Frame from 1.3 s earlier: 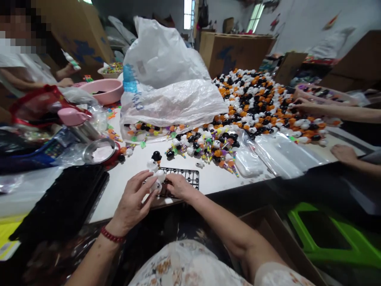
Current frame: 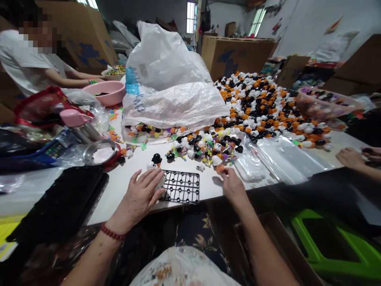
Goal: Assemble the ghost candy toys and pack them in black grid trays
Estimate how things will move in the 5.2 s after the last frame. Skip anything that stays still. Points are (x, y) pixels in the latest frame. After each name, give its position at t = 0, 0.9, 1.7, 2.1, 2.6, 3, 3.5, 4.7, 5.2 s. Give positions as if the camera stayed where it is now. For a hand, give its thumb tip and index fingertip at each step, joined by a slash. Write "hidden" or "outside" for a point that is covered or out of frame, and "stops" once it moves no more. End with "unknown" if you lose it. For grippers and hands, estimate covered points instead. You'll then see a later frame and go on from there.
white ghost toy with orange collar: (218, 165) (181, 173) (168, 171) (172, 158) (166, 169) (165, 174) hidden hidden hidden
left hand: (161, 189)/(166, 173) (158, 188)/(163, 171) (158, 187)/(163, 173) (159, 187)/(164, 172) (158, 188)/(164, 173) (162, 181)/(167, 163) (162, 179)/(166, 165) (163, 177)/(166, 162) (162, 175)/(164, 160)
right hand: (224, 174)/(222, 171) (177, 181)/(177, 180) (165, 179)/(162, 176) (163, 173)/(165, 172) (165, 178)/(162, 174) (164, 179)/(164, 178) (188, 168)/(185, 164) (170, 169)/(168, 168) (166, 170)/(163, 168)

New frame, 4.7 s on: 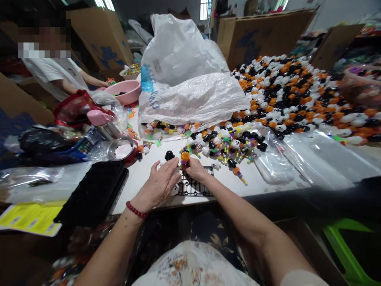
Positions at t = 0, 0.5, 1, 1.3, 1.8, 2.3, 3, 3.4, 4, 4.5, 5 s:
orange pumpkin toy with purple collar: (185, 159) (180, 158) (179, 159) (178, 158) (175, 155) stops
black toy with orange collar: (235, 168) (235, 168) (235, 168) (235, 168) (235, 168) (235, 168) (235, 168) (235, 168) (235, 168) (235, 169) (188, 176)
left hand: (178, 175)/(181, 159) (176, 173)/(179, 157) (175, 170)/(178, 157) (192, 192)/(196, 171) (194, 207)/(193, 191) (181, 208)/(185, 200) (176, 198)/(179, 190) (181, 200)/(182, 184) (180, 187)/(187, 180) stops
right hand: (184, 166)/(182, 165) (180, 167)/(178, 165) (181, 166)/(178, 164) (181, 167)/(179, 165) (217, 155)/(216, 154) (194, 184)/(192, 182) (181, 188)/(179, 188) (184, 191)/(181, 188) (186, 189)/(180, 188) (243, 178)/(243, 174) (190, 174)/(191, 174)

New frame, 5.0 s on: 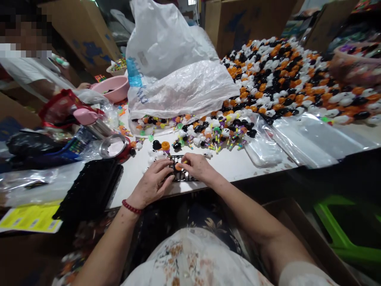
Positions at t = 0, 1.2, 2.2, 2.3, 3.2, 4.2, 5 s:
black grid tray: (180, 168) (180, 168) (180, 168) (180, 168) (180, 168) (179, 176) (178, 173)
white ghost toy with black collar: hidden (208, 136) (181, 156) (180, 158) (174, 165) hidden (179, 142)
left hand: (172, 177)/(178, 171) (170, 174)/(174, 164) (171, 174)/(174, 158) (170, 174)/(173, 157) (165, 166)/(170, 161) (167, 166)/(173, 159) (168, 167)/(174, 163)
right hand: (180, 164)/(181, 164) (210, 145)/(209, 145) (176, 167)/(177, 166) (176, 168)/(176, 166) (175, 173)/(173, 172) (176, 164)/(174, 164) (178, 155)/(181, 157)

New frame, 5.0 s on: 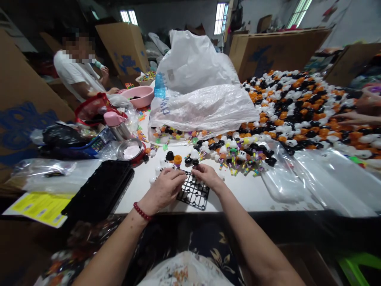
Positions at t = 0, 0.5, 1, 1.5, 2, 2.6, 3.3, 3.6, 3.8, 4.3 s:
white ghost toy with black collar: (195, 157) (198, 162) (186, 166) (183, 171) hidden hidden hidden hidden hidden hidden
white ghost candy toy: hidden hidden hidden hidden (196, 156) (198, 158) (186, 164) (184, 165) hidden hidden
left hand: (183, 182)/(189, 179) (182, 183)/(189, 178) (182, 182)/(188, 175) (182, 179)/(187, 172) (185, 177)/(189, 168) (184, 175)/(188, 165) (184, 174)/(189, 168) (183, 171)/(185, 159) (185, 172)/(190, 159) (184, 172)/(186, 162)
right hand: (191, 170)/(194, 172) (190, 174)/(191, 171) (185, 178)/(184, 172) (186, 180)/(181, 177) (195, 160)/(192, 156) (200, 161)/(197, 159) (184, 160)/(184, 161) (183, 160)/(182, 162) (184, 163)/(179, 163) (204, 155)/(209, 155)

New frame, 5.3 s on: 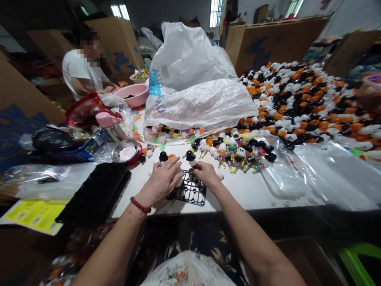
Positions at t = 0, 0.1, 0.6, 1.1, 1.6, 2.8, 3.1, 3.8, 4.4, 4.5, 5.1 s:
black grid tray: (188, 187) (188, 187) (188, 187) (188, 187) (188, 187) (182, 181) stops
black toy with white collar: (191, 157) (190, 159) (186, 162) (181, 162) (179, 156) stops
white ghost candy toy: hidden hidden hidden hidden hidden hidden hidden (197, 189) (184, 187) (184, 187) (180, 194)
left hand: (181, 175)/(183, 165) (182, 175)/(183, 165) (182, 175)/(184, 164) (182, 174)/(183, 159) (185, 186)/(188, 170) unknown
right hand: (191, 170)/(192, 171) (191, 170)/(191, 171) (183, 169)/(182, 168) (185, 170)/(181, 168) (193, 159)/(191, 155) unknown

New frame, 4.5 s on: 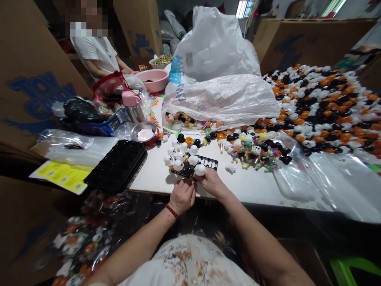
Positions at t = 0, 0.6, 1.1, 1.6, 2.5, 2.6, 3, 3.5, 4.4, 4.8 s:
white ghost candy toy: (200, 170) (195, 177) (195, 173) (195, 173) (195, 173) (195, 173) hidden hidden hidden hidden
orange pumpkin candy toy: hidden (222, 135) (223, 137) (216, 158) (209, 161) hidden hidden hidden hidden hidden
white ghost toy with orange collar: hidden hidden hidden hidden hidden hidden (239, 146) (233, 144) (228, 162) (227, 168)
left hand: (193, 189)/(197, 182) (192, 189)/(196, 184) (192, 188)/(197, 182) (193, 189)/(197, 182) (194, 180)/(198, 166) (198, 177)/(202, 162) (201, 172)/(207, 158) (199, 172)/(203, 159) unknown
right hand: (196, 175)/(196, 176) (197, 179)/(195, 179) (217, 151)/(217, 147) (224, 154)/(222, 154) (204, 158)/(205, 162) (202, 155)/(202, 163) (214, 157)/(212, 162) (232, 149)/(233, 153) (212, 169)/(211, 168) (212, 172)/(212, 171)

